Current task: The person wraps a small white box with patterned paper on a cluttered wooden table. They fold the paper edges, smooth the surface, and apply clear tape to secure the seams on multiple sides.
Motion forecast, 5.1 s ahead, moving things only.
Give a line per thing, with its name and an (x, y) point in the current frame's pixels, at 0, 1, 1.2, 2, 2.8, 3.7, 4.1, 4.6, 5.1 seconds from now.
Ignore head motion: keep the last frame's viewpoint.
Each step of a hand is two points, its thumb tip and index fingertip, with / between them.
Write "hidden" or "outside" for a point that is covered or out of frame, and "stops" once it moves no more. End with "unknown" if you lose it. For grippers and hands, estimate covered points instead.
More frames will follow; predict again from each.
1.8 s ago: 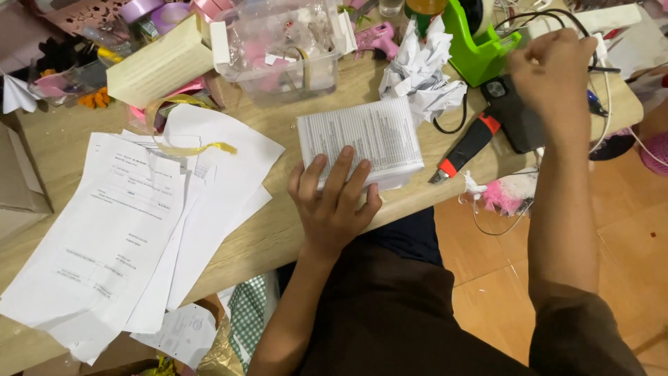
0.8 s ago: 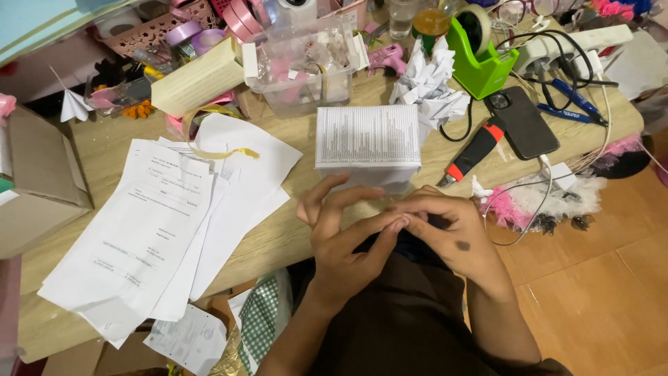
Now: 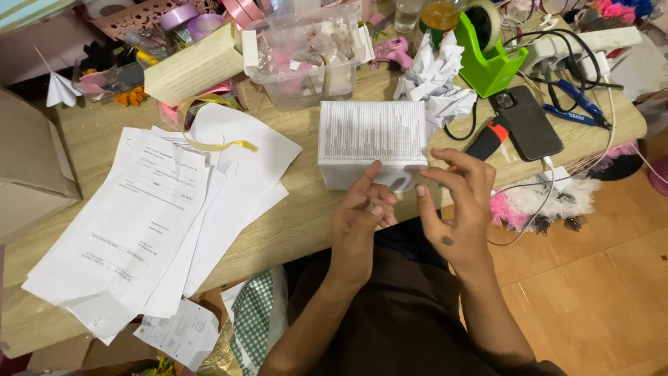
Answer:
small box wrapped in patterned paper: (373, 141) (371, 141) (370, 140) (369, 141) (369, 151) (353, 163) (387, 173) (400, 183) (383, 168)
piece of clear tape: (401, 167) (387, 169) (384, 168) (383, 169) hidden hidden hidden hidden hidden
left hand: (380, 206)/(377, 166) (383, 204)/(374, 164) (380, 201)/(321, 158) (364, 194)/(350, 161) (350, 174)/(347, 168) (337, 203)/(317, 199) (372, 236)/(359, 233) (369, 206)/(369, 190) (365, 190)/(358, 204)
right hand: (422, 180)/(420, 168) (413, 182)/(399, 165) (412, 183)/(396, 165) (417, 180)/(405, 167) (417, 197)/(432, 132) (379, 203)/(402, 162) (400, 201)/(476, 152) (424, 221)/(426, 213) (424, 186)/(424, 188)

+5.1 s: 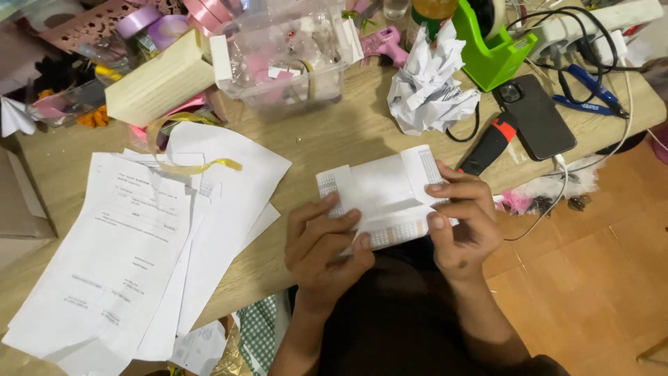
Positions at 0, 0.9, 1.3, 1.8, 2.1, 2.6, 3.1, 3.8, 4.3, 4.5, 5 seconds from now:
small box wrapped in patterned paper: (384, 198) (376, 202) (373, 201) (370, 198) (380, 197) (378, 195) (375, 195) (374, 195) (377, 199) (373, 196) (375, 193)
piece of clear tape: hidden hidden hidden hidden hidden (529, 57) (458, 194) (440, 214) (432, 219) (429, 222) (437, 231)
left hand: (366, 229)/(360, 242) (390, 245)/(362, 208) (397, 227)/(408, 165) (396, 257)/(397, 187) (415, 250)/(406, 199) (414, 245)/(403, 197) (413, 244)/(394, 200) (412, 245)/(393, 203) (415, 246)/(397, 204) (409, 241)/(392, 204) (412, 245)/(392, 200)
right hand: (431, 216)/(431, 214) (412, 152)/(407, 143) (398, 143)/(392, 122) (382, 136)/(384, 117) (543, 5)/(523, 42) (537, 55)/(524, 81) (464, 198)/(450, 186) (438, 218)/(451, 246) (431, 220)/(465, 252) (432, 216)/(423, 263) (455, 233)/(458, 257)

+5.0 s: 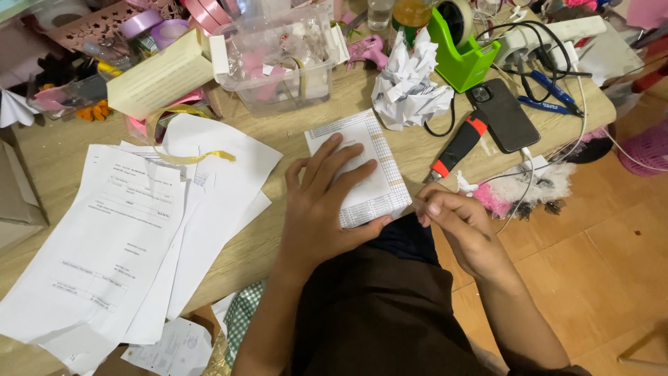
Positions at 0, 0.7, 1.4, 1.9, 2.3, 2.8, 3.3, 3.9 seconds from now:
small box wrapped in patterned paper: (358, 169) (356, 170) (357, 169) (363, 160) (372, 145) (373, 143) (361, 164) (361, 164)
piece of clear tape: (414, 205) (402, 209) (400, 211) hidden hidden hidden hidden hidden
piece of clear tape: hidden hidden hidden hidden (494, 45) (486, 85) (390, 249) (354, 342)
left hand: (391, 214)/(373, 170) (390, 212)/(376, 168) (395, 214)/(379, 167) (399, 205)/(386, 161) (402, 188)/(394, 143) (409, 195)/(390, 134) (385, 268)/(386, 278) outside
right hand: (430, 205)/(433, 228) (404, 206)/(401, 224) (401, 222)/(410, 196) (489, 10)/(469, 54) (496, 41)/(485, 69) (488, 85)/(484, 100) (396, 263)/(390, 256) (390, 309)/(358, 317)

